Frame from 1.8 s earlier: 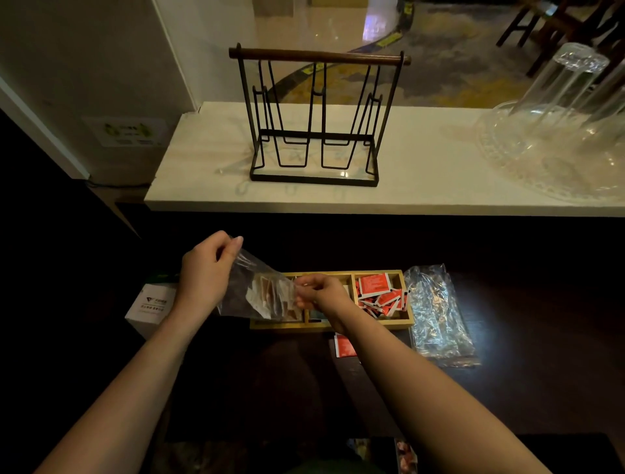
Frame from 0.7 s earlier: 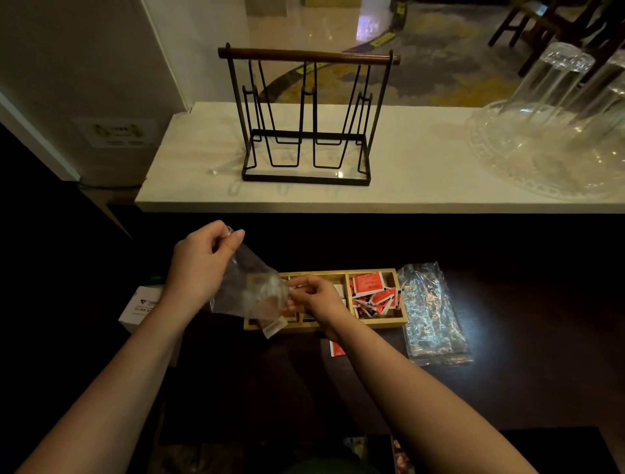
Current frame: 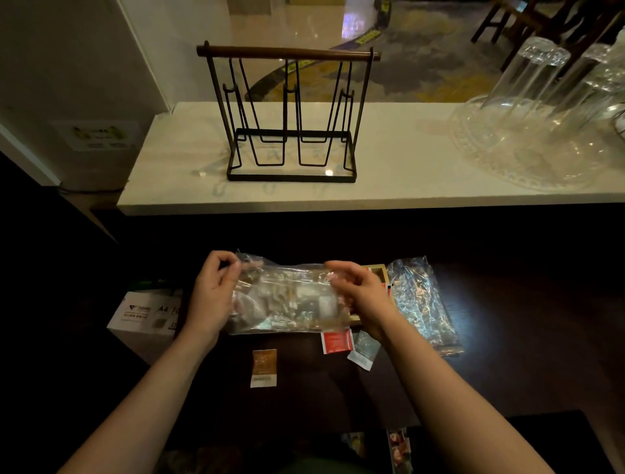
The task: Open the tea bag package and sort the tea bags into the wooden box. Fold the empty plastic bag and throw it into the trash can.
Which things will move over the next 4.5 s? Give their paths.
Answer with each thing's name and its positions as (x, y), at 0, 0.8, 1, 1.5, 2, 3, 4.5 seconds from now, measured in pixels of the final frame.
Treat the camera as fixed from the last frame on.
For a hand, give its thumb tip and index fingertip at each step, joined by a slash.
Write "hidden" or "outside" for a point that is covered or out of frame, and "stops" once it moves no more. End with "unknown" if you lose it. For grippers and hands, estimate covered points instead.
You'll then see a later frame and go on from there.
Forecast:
clear plastic tea package bag: (288, 296) (424, 304) (422, 307) (430, 307) stops
brown tea bag: (264, 367) (273, 370) (272, 368) (263, 383) (259, 323) hidden hidden
red tea bag: (337, 341) (337, 341) (337, 341) (337, 341) (325, 342) (376, 259) (367, 281)
gray-green tea bag: (364, 350) (364, 350) (364, 350) (364, 350) (364, 350) (364, 350) (323, 298)
left hand: (237, 264)/(240, 265) (275, 367)/(280, 341) (269, 373)/(275, 335) (272, 373)/(267, 360) (260, 309)/(262, 305) (262, 299)/(261, 289) (301, 334)/(319, 305)
right hand: (332, 281)/(325, 266) (432, 333)/(452, 331) (437, 335)/(456, 325) (356, 339)/(353, 329) (334, 345)/(324, 325) (386, 266)/(377, 256) (388, 292)/(383, 271)

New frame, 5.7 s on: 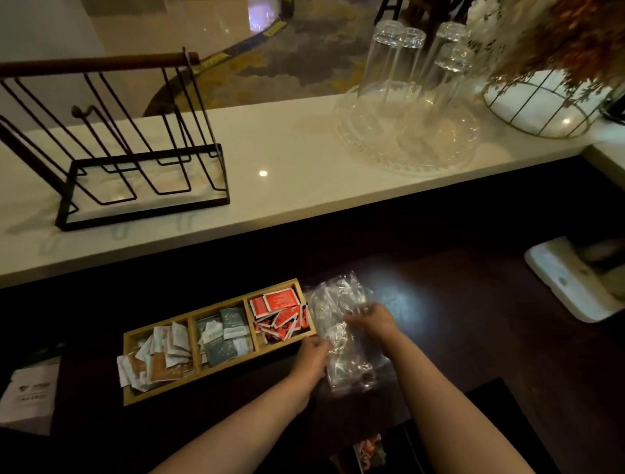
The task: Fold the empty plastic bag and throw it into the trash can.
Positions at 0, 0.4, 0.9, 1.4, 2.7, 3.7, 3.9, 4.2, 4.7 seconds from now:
clear plastic tea package bag: (347, 334) (372, 339) (336, 314) (306, 333) (287, 354) (286, 363) (286, 355) (294, 370) (327, 341)
empty clear plastic bag: hidden (328, 305) (348, 299) (372, 292) (292, 346) (287, 360) (288, 353) (295, 368) (327, 339)
left hand: (329, 341)/(331, 344) (362, 332)/(356, 333) (321, 309)/(324, 297) (284, 328)/(292, 327) (269, 358)/(276, 325) (268, 384)/(273, 354) (260, 360)/(273, 344) (288, 387)/(290, 369) (311, 374)/(320, 366)
right hand: (343, 318)/(350, 316) (368, 321)/(370, 319) (369, 314)/(377, 305) (370, 297)/(382, 291) (311, 337)/(322, 293) (325, 344)/(310, 363) (336, 346)/(315, 363) (329, 352)/(306, 356) (295, 372)/(296, 370)

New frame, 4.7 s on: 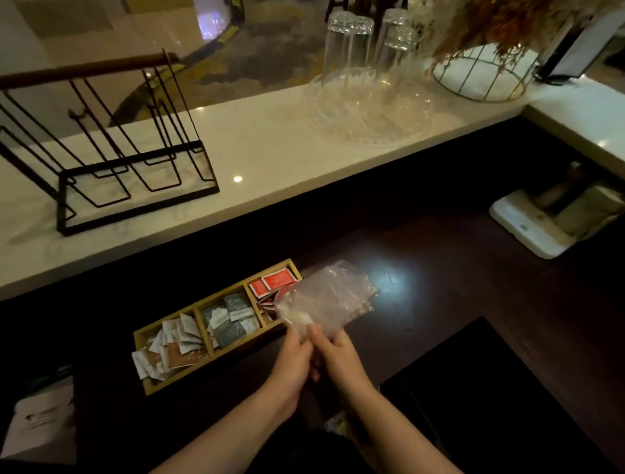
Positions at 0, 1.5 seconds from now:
clear plastic tea package bag: (327, 298) (407, 410)
empty clear plastic bag: (327, 298) (407, 410)
left hand: (318, 330)/(325, 323) (404, 340)/(413, 324)
right hand: (304, 328)/(304, 330) (404, 417)/(400, 417)

